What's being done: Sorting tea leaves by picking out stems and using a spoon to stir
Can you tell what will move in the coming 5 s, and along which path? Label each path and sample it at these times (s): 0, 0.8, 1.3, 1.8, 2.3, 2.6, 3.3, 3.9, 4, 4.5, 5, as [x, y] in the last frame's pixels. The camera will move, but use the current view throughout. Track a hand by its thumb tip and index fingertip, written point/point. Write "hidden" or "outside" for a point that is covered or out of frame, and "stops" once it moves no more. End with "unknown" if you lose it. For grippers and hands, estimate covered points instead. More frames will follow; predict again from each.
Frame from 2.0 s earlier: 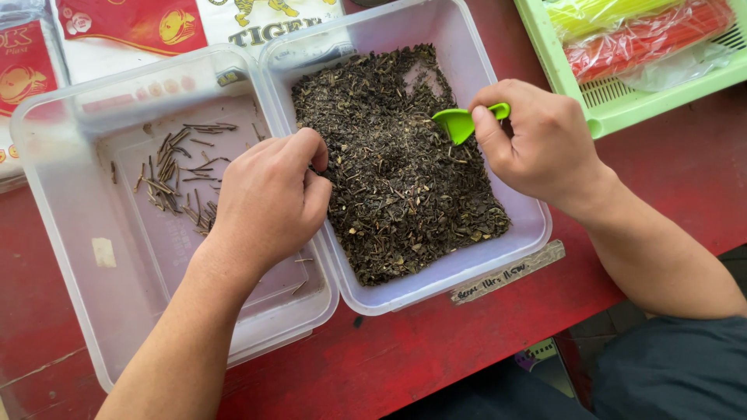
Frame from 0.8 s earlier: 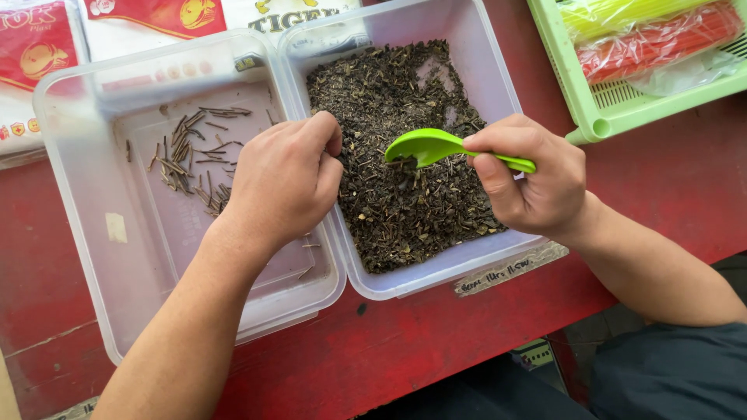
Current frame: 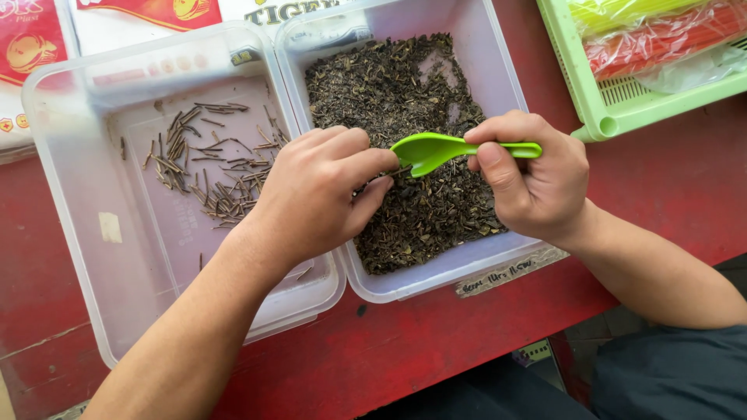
green plastic spoon: [449, 148] [463, 126] [467, 147] [466, 143] [456, 195] [466, 152] [484, 150] [476, 139] [473, 142] [478, 134] [458, 133]
thin brown tea stem: [397, 171] [398, 164] [395, 156] [386, 147] [381, 146] [385, 154] [387, 154] [382, 147] [383, 150] [309, 156] hidden
left hand: [388, 176]/[392, 165] [385, 156]/[380, 155] [382, 151]/[364, 158] [366, 146]/[366, 142] [362, 140]/[357, 145] [370, 147]/[355, 159] [377, 152]/[367, 155] [363, 144]/[370, 143] [367, 144]/[373, 146] [294, 149]/[259, 173] [302, 162]/[254, 192]
right hand: [486, 143]/[475, 136] [491, 167]/[483, 147] [506, 192]/[499, 167] [498, 184]/[492, 160] [489, 241]/[477, 219] [500, 201]/[488, 176] [514, 186]/[505, 166] [507, 189]/[500, 165] [504, 191]/[495, 169] [514, 199]/[499, 162] [489, 198]/[467, 171]

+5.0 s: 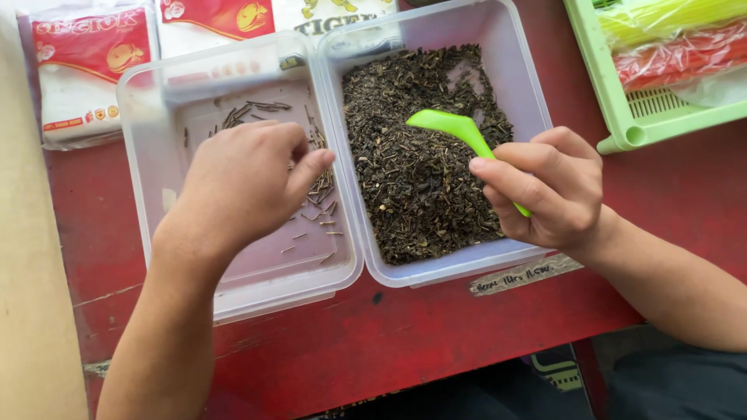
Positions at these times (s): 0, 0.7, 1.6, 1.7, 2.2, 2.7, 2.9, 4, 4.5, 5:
green plastic spoon: [467, 131] [460, 138] [510, 96] [499, 108] [503, 163] [463, 105] [472, 91] [448, 88] [491, 108] [495, 87]
left hand: [329, 154]/[286, 178] [368, 163]/[361, 160] [380, 158]/[353, 164] [380, 158]/[354, 164] [383, 154]/[352, 162] [383, 134]/[346, 157] [385, 138]/[346, 159] [387, 143]/[352, 158] stops
right hand: [493, 191]/[475, 166] [488, 184]/[478, 159] [506, 107]/[506, 112] [514, 124]/[500, 128] [495, 141]/[502, 145] [462, 68]/[475, 78] [465, 90]/[486, 89] [445, 42]/[460, 55] [496, 73]/[509, 79] [504, 66]/[510, 70]

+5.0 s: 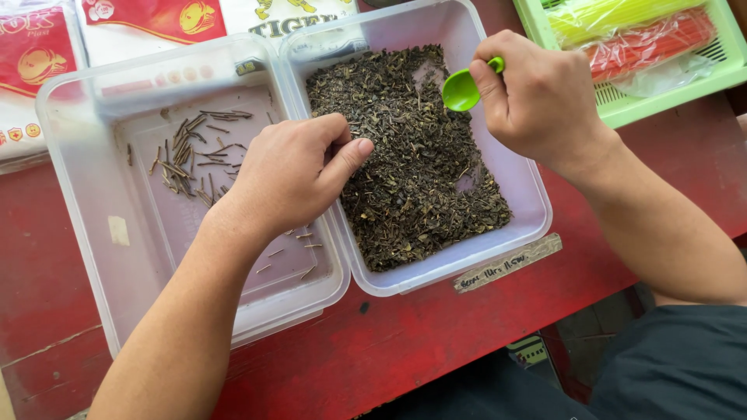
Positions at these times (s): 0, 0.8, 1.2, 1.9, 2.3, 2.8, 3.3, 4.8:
green plastic spoon: [468, 84] [434, 93] [443, 81] [425, 87] [441, 75] [413, 111] [414, 96] [429, 136]
left hand: [365, 143]/[332, 162] [363, 138]/[323, 161] [358, 138]/[325, 162] [360, 139]/[325, 161] [361, 139]/[330, 158] [364, 146]/[345, 160] [356, 152]/[344, 158] [327, 120]/[332, 147]
right hand: [477, 63]/[482, 67] [429, 71]/[433, 76] [446, 60]/[454, 69] [438, 34]/[441, 50] [467, 19]/[460, 40] [430, 60]/[428, 81] [430, 64]/[431, 71] [462, 175]/[434, 147]

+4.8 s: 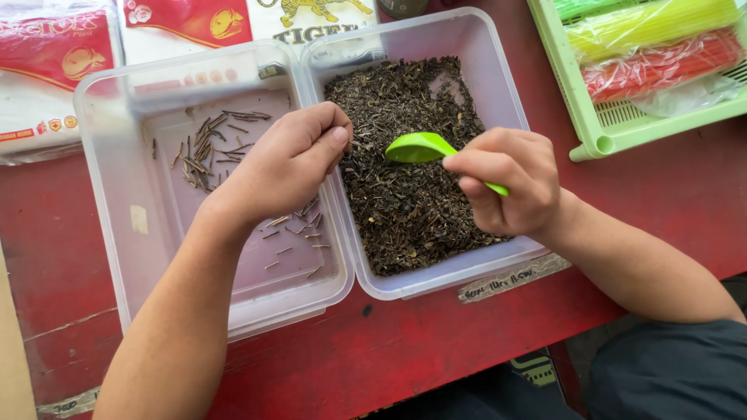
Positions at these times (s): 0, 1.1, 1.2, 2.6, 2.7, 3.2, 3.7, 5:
green plastic spoon: [439, 148] [441, 127] [445, 120] [432, 158] [433, 158] [430, 157] [433, 154] [448, 116]
short tea stem: hidden hidden hidden hidden hidden hidden [394, 186] [373, 166]
left hand: [341, 128]/[345, 154] [348, 131]/[347, 154] [347, 129]/[344, 154] [374, 187]/[346, 177] [377, 190]/[350, 178] [392, 193]/[351, 177] [391, 181]/[351, 172] [357, 175]/[358, 178]
right hand: [469, 188]/[443, 159] [468, 156]/[451, 132] [475, 157]/[460, 132] [460, 134]/[447, 139] [460, 132]/[447, 141] [458, 127]/[445, 138] [465, 126]/[450, 135] [476, 150]/[467, 131]

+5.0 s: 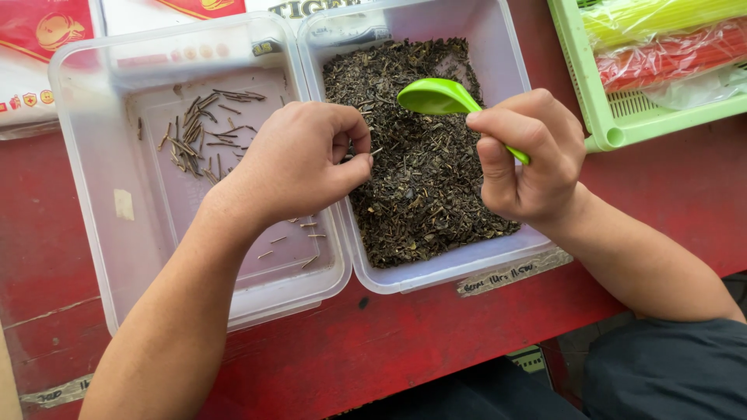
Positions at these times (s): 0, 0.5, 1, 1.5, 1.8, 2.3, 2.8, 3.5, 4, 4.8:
green plastic spoon: [458, 102] [476, 99] [471, 106] [446, 114] [447, 114] [440, 96] [461, 132] [451, 148] [442, 147] [438, 142]
small dark tea stem: hidden hidden hidden hidden hidden hidden hidden hidden [403, 164] [387, 156]
left hand: [357, 162]/[357, 166] [315, 131]/[290, 156] [283, 173]/[278, 183] [343, 117]/[336, 130] [359, 136]/[340, 145] [364, 135]/[344, 143] [364, 138]/[344, 144] [368, 147]/[352, 141] [368, 147]/[354, 140] [380, 152]/[363, 156]
right hand: [486, 139]/[477, 118] [538, 90]/[520, 90] [518, 94]/[503, 87] [469, 103]/[473, 99] [464, 93]/[476, 97] [480, 81]/[462, 84] [507, 136]/[479, 128] [477, 156]/[467, 151] [467, 142]/[454, 146] [489, 141]/[458, 136]

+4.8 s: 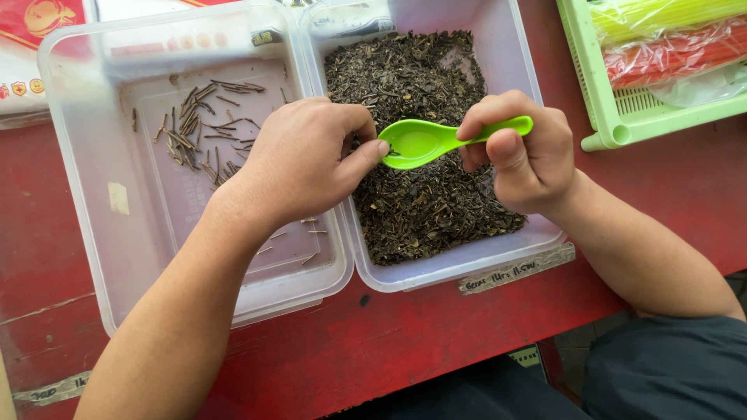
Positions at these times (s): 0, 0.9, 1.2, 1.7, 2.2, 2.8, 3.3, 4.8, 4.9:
green plastic spoon: [446, 139] [444, 127] [448, 130] [441, 134] [450, 133] [444, 137] [454, 125] stops
left hand: [384, 147]/[366, 152] [362, 135]/[353, 151] [358, 139]/[352, 145] [361, 141]/[351, 151] [354, 145]/[356, 150] [350, 153]/[357, 151] [358, 152]/[359, 149] [354, 108]/[320, 133] [330, 114]/[304, 139]
right hand: [500, 139]/[465, 132] [466, 130]/[459, 128] [475, 121]/[463, 121] [461, 131]/[454, 132] [478, 110]/[465, 119] [466, 126]/[456, 131] [489, 103]/[474, 110] [474, 126]/[465, 121] [480, 121]/[469, 118]

